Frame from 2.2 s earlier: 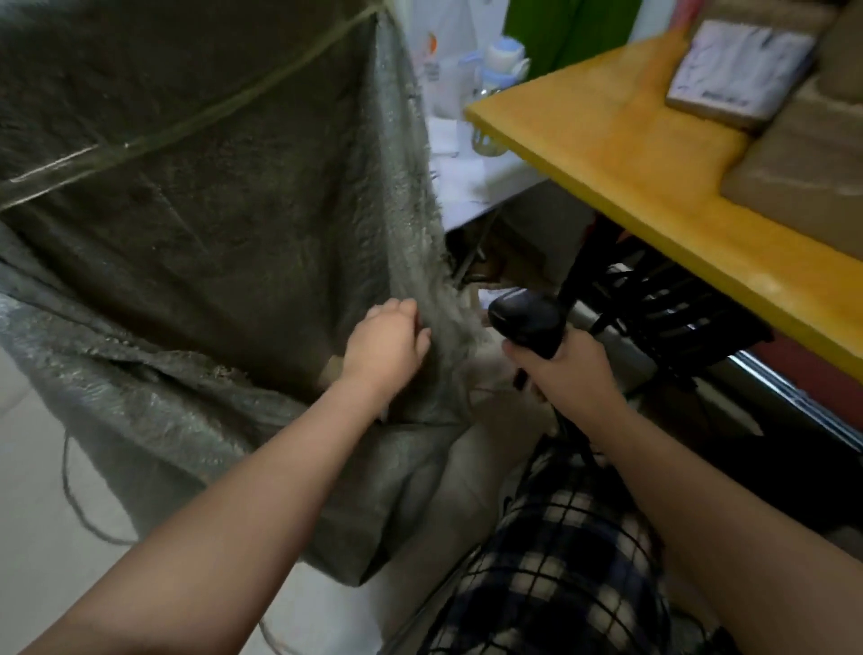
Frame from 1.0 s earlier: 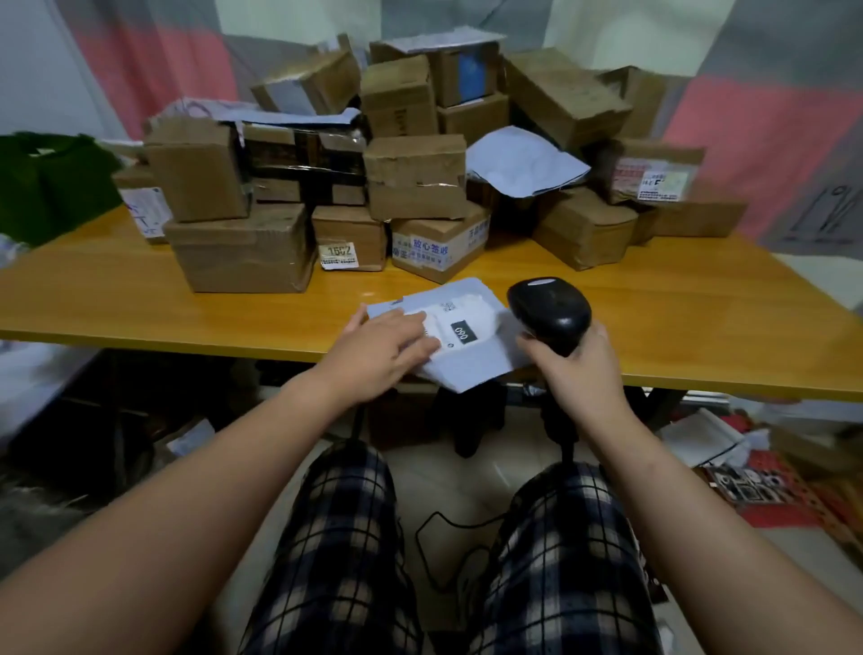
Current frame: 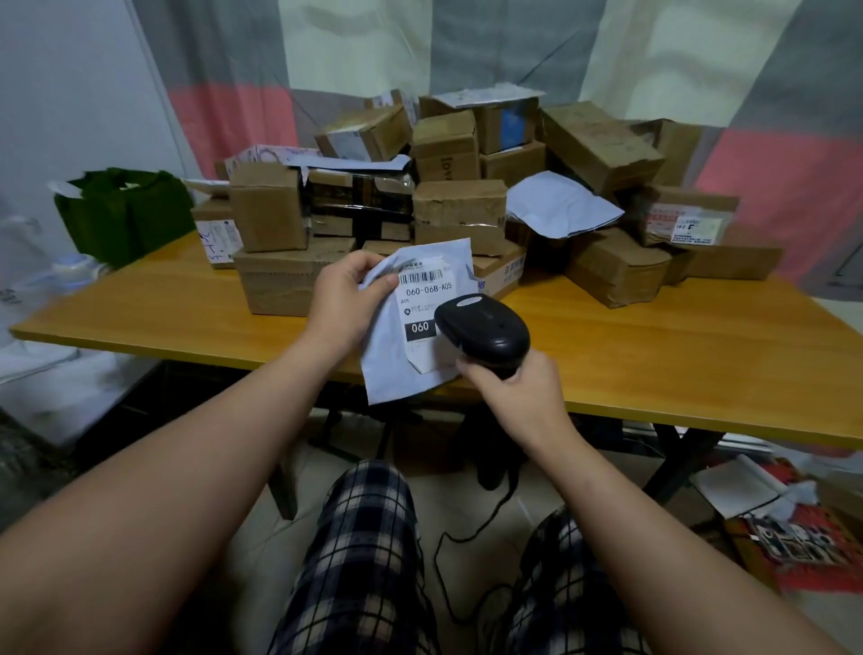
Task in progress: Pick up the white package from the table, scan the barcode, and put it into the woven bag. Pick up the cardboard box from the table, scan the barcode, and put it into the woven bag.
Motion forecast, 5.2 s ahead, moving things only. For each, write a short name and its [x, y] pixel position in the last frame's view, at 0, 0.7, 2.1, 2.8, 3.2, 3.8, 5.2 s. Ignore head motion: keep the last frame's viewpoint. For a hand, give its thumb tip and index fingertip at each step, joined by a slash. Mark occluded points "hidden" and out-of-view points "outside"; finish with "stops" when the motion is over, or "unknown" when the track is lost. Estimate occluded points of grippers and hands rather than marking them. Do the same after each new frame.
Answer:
black barcode scanner: [487, 340] [487, 326] [61, 527] [157, 414] [355, 271] [370, 222] [455, 312]
flat white package labeled 060: [418, 321] [411, 319] outside hidden hidden hidden hidden
small cardboard box with red writing on its label: [268, 207] [268, 207] [268, 207] [268, 207] [268, 207] [268, 193] [385, 312]
left hand: [396, 278]/[393, 274] [397, 272]/[394, 267] outside [84, 426]/[83, 411] [260, 271]/[251, 239] [294, 202]/[256, 172] [384, 321]/[342, 282]
right hand: [457, 360]/[467, 357] [458, 344]/[475, 373] [39, 557]/[66, 546] [135, 440]/[149, 439] [325, 291]/[336, 287] [342, 231]/[354, 226] [424, 315]/[429, 313]

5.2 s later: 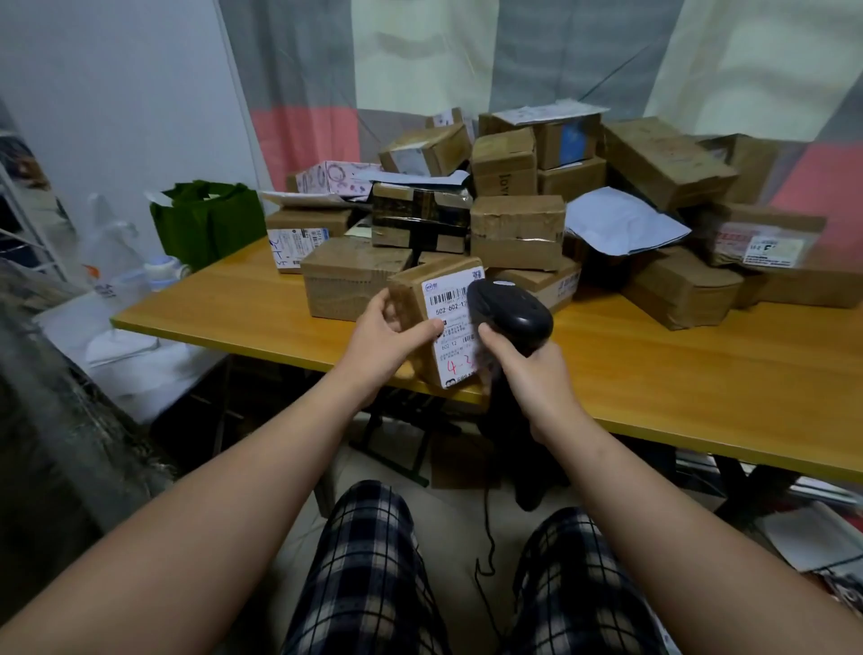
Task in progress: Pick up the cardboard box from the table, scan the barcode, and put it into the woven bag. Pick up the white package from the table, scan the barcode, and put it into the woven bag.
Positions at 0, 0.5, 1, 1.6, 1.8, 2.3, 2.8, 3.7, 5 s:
black barcode scanner: [511, 324] [507, 331] [507, 333] [520, 347] [526, 346] [457, 349] [139, 507] [144, 502] [547, 188]
small cardboard box with red writing on its label: [440, 321] [432, 318] [432, 316] [429, 313] [430, 312] [395, 335] [4, 558] [75, 555] hidden
left hand: [439, 329]/[400, 290] [431, 317]/[403, 288] [429, 313]/[397, 282] [429, 314]/[395, 280] [429, 312]/[394, 278] [403, 345]/[342, 318] [11, 548]/outside [68, 554]/[27, 541] [440, 197]/[427, 158]
right hand: [480, 326]/[485, 324] [479, 343]/[483, 346] [477, 344]/[484, 345] [491, 363]/[495, 370] [495, 364]/[501, 370] [420, 380]/[446, 327] [131, 541]/[141, 526] [129, 529]/[142, 513] [521, 184]/[522, 197]

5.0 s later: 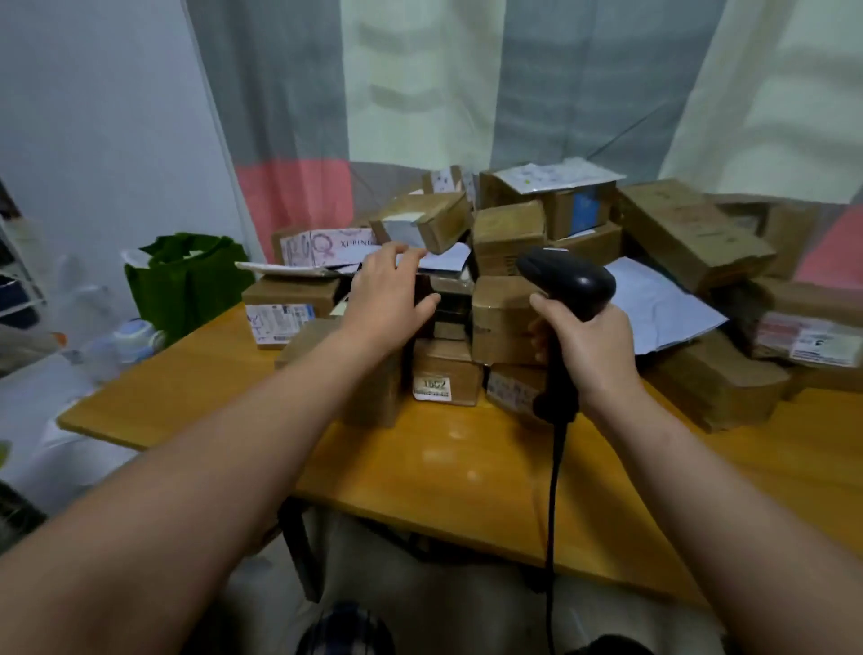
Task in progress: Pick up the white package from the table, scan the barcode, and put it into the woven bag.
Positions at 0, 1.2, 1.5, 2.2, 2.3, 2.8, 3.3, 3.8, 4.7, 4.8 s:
black barcode scanner: [565, 297] [463, 297] [489, 290] [557, 368] [557, 372] [562, 374] [531, 458] [528, 462] [107, 634] outside
crumpled white package labeled 122: [425, 257] [380, 187] [330, 229] [446, 452] [456, 436] [465, 426] [427, 403] [423, 403] outside outside
left hand: [436, 291]/[421, 244] [360, 98]/[366, 83] [364, 98]/[365, 115] [471, 342]/[462, 353] [479, 380]/[454, 368] [466, 393]/[447, 383] [416, 366]/[416, 375] [410, 363]/[408, 367] outside outside
right hand: [533, 293]/[534, 304] [430, 300]/[440, 284] [453, 288]/[463, 280] [509, 407]/[539, 350] [506, 399]/[538, 352] [519, 390]/[544, 361] [497, 474]/[507, 481] [496, 476]/[501, 501] outside outside

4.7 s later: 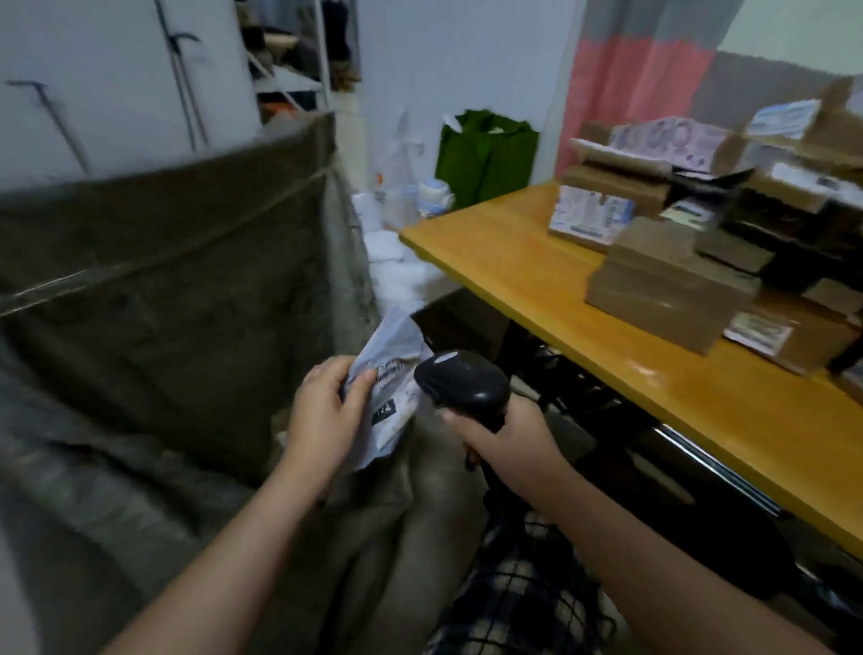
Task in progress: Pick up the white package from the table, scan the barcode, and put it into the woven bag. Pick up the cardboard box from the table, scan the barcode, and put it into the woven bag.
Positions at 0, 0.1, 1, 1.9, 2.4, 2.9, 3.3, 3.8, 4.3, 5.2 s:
black barcode scanner: [467, 389] [424, 389] [338, 455] outside outside outside outside outside outside outside
crumpled white package labeled 122: [386, 388] [330, 389] [274, 501] stops
black-taped cardboard box labeled 010: [796, 230] [796, 230] [796, 230] [796, 230] [810, 233] [838, 219] [849, 276] [846, 400] [805, 364] [804, 358]
left hand: [372, 368]/[373, 374] [318, 368]/[318, 378] [231, 487]/[221, 482] [703, 368]/[698, 340] [860, 142]/[747, 156] [820, 183]/[783, 176] [830, 301]/[813, 195] outside/[827, 288] [853, 361]/[810, 269] [852, 354]/[829, 272]
right hand: [442, 416]/[448, 404] [403, 415]/[410, 403] [320, 475]/[338, 474] [812, 411]/[817, 425] outside outside outside outside outside outside

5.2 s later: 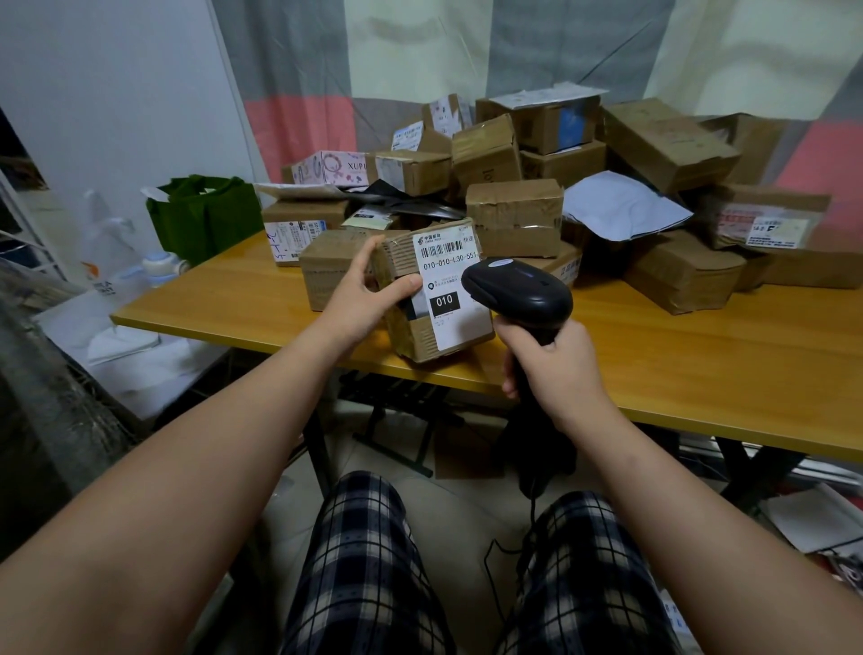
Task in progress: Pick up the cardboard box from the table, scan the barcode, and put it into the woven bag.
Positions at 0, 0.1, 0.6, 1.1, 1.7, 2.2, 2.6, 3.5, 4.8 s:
black barcode scanner: [522, 303] [515, 303] [291, 384] [153, 446] [150, 517] [145, 457] [168, 463] [416, 280] [512, 283]
black-taped cardboard box labeled 010: [434, 290] [434, 291] [183, 387] outside hidden hidden hidden hidden hidden
cardboard box labeled 122 with black writing: [333, 267] [333, 267] [333, 267] [333, 267] [333, 267] [333, 267] [333, 267] [333, 267] [409, 294]
large gray-green woven bag: [57, 419] [57, 419] [57, 419] [57, 419] outside outside outside [11, 407] [11, 407]
left hand: [420, 277]/[394, 232] [422, 277]/[388, 231] [218, 410]/[138, 357] [22, 579]/outside outside/[161, 633] outside [147, 573]/[148, 557] [343, 270]/[330, 245] [357, 285]/[350, 262]
right hand: [495, 322]/[497, 341] [488, 324]/[492, 339] [274, 435]/[274, 406] [111, 491]/[160, 455] [129, 563]/[155, 514] [105, 503]/[126, 462] [155, 510]/[147, 493] [391, 299]/[395, 288] [475, 276]/[471, 278]

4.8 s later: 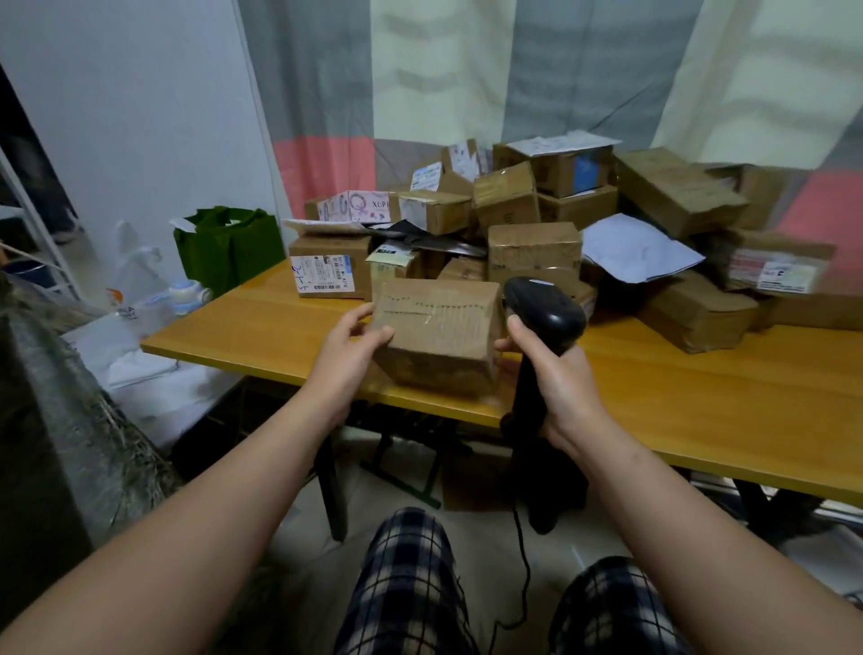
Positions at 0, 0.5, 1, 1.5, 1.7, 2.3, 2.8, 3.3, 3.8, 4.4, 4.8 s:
black barcode scanner: [542, 327] [538, 362] [540, 338] [532, 292] [530, 292] [514, 339] [518, 340] [489, 337] [181, 476] [138, 601] [197, 566]
cardboard box labeled 122 with black writing: [437, 332] [438, 361] [458, 317] [460, 337] [449, 335] [430, 326] [430, 324] [419, 332] [121, 488] outside hidden
left hand: [390, 324]/[382, 301] [398, 330]/[389, 341] [436, 353]/[392, 270] [461, 340]/[422, 283] [446, 329]/[406, 252] [421, 333]/[380, 271] [424, 334]/[387, 272] [406, 340]/[364, 275] [80, 521]/outside outside [89, 621]/[51, 597]
right hand: [507, 320]/[501, 320] [501, 354]/[506, 341] [504, 338]/[509, 326] [490, 306]/[511, 282] [487, 305]/[524, 276] [489, 360]/[493, 374] [492, 358]/[497, 374] [461, 357]/[463, 363] [162, 516]/[175, 504] [115, 632]/[139, 609] [174, 594]/[198, 579]

